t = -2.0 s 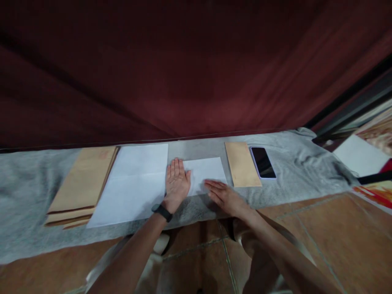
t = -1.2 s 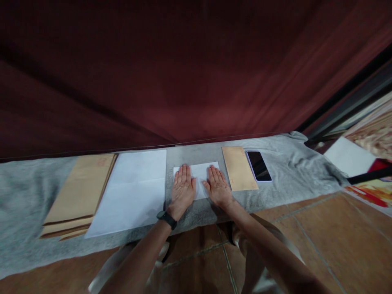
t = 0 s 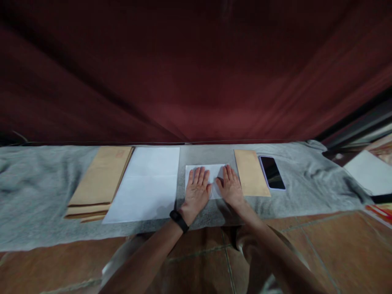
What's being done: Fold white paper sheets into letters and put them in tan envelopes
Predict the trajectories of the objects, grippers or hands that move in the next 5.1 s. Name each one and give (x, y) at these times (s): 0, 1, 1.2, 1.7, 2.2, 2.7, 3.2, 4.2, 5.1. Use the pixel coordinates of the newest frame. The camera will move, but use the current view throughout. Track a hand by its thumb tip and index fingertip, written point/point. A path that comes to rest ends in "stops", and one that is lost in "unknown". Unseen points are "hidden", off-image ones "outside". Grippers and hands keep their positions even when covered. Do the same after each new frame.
folded white paper sheet: (209, 181) (211, 181) (211, 180) (220, 163) (208, 176) (205, 188) (205, 187) (204, 179) (205, 180)
left hand: (210, 185)/(209, 172) (211, 186)/(210, 173) (211, 185)/(209, 172) (199, 170)/(194, 158) (187, 161)/(185, 154) (212, 185)/(217, 175) (210, 197)/(212, 184) (191, 186)/(187, 193) (190, 186)/(189, 192)
right hand: (218, 179)/(224, 168) (228, 173)/(228, 174) (224, 175)/(223, 176) (237, 164)/(232, 166) (215, 194)/(206, 186) (205, 217)/(196, 207) (226, 205)/(216, 201) (221, 184)/(221, 189) (221, 179)/(221, 181)

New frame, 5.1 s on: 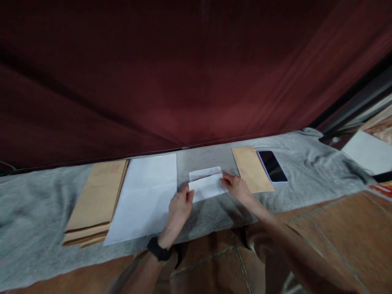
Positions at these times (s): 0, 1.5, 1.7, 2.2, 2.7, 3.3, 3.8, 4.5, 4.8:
left hand: (191, 192)/(191, 199) (192, 184)/(193, 188) (192, 183)/(192, 187) (191, 183)/(192, 186) (191, 183)/(191, 186) (191, 182)/(190, 185) (191, 182)/(189, 183) stops
right hand: (222, 180)/(222, 183) (220, 174)/(223, 173) (220, 174)/(223, 172) (214, 178)/(214, 173) (204, 189)/(204, 177) (205, 188)/(204, 175) stops

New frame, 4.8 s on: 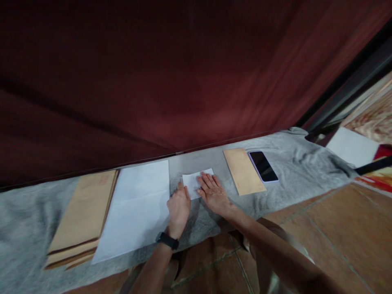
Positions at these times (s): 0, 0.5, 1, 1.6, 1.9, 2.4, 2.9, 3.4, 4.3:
left hand: (185, 189)/(181, 188) (186, 188)/(183, 185) (201, 191)/(195, 179) (194, 190)/(185, 179) (192, 190)/(184, 178) (191, 190)/(183, 179) (205, 191)/(201, 178) (195, 190)/(188, 178) (194, 187)/(188, 176)
right hand: (199, 191)/(198, 178) (199, 191)/(199, 177) (203, 189)/(200, 177) (211, 182)/(213, 170) (209, 183)/(208, 170) (205, 188)/(205, 174) (209, 185)/(207, 174) (213, 181)/(214, 169) (214, 176)/(212, 178)

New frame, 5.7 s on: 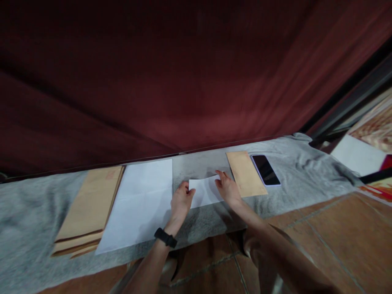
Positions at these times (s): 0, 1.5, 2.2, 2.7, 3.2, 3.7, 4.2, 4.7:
left hand: (193, 190)/(192, 192) (212, 195)/(206, 182) (196, 203)/(191, 189) (207, 198)/(208, 184) (201, 192)/(196, 180) (197, 193)/(191, 179) (192, 191)/(189, 176) (208, 195)/(207, 181)
right hand: (218, 180)/(215, 171) (210, 194)/(208, 180) (219, 194)/(220, 182) (212, 193)/(208, 183) (215, 186)/(215, 176) (217, 186)/(216, 175) (219, 185)/(219, 180) (221, 178)/(219, 179)

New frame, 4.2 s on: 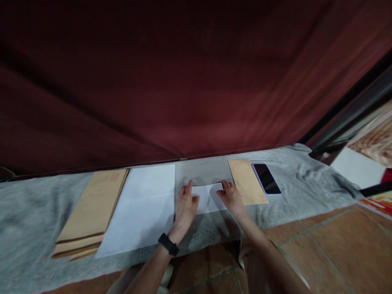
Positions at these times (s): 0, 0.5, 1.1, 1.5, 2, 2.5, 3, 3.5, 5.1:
folded white paper sheet: (208, 198) (210, 194) (209, 195) (209, 195) (208, 195) (209, 195) (211, 186) (210, 194) (205, 197)
left hand: (194, 196)/(191, 181) (210, 201)/(209, 187) (207, 209)/(209, 192) (201, 207)/(198, 192) (193, 203)/(191, 191) (195, 200)/(192, 186) (193, 189)/(187, 180) (197, 194)/(196, 181) (214, 212)/(216, 198)
right hand: (220, 192)/(220, 187) (223, 185)/(221, 186) (203, 204)/(201, 190) (210, 204)/(211, 189) (214, 203)/(219, 188) (207, 211)/(209, 193) (216, 196)/(209, 186) (220, 190)/(219, 187) (216, 198)/(219, 203)

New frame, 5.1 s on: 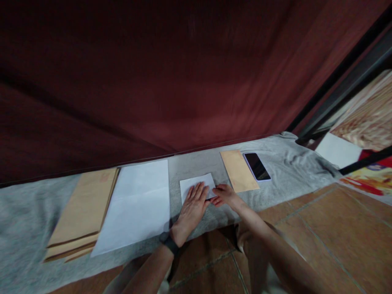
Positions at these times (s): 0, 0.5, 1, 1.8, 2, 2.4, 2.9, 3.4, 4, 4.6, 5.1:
folded white paper sheet: (198, 189) (199, 189) (197, 188) (199, 189) (200, 188) (199, 189) (198, 190) (198, 190) (201, 188) (201, 187) (208, 173)
left hand: (208, 201)/(209, 189) (205, 199)/(207, 188) (202, 194)/(202, 180) (196, 195)/(192, 181) (194, 195)/(189, 182) (191, 198)/(186, 182) (204, 201)/(202, 186) (200, 199)/(199, 183) (199, 197)/(190, 182) (201, 197)/(189, 183) (200, 197)/(196, 180)
right hand: (210, 188)/(213, 193) (217, 187)/(217, 191) (200, 190)/(201, 179) (208, 189)/(209, 177) (208, 190)/(210, 177) (211, 189)/(210, 177) (211, 190)/(211, 177) (202, 197)/(201, 183) (212, 190)/(211, 178) (213, 187)/(212, 191) (221, 174)/(221, 176)

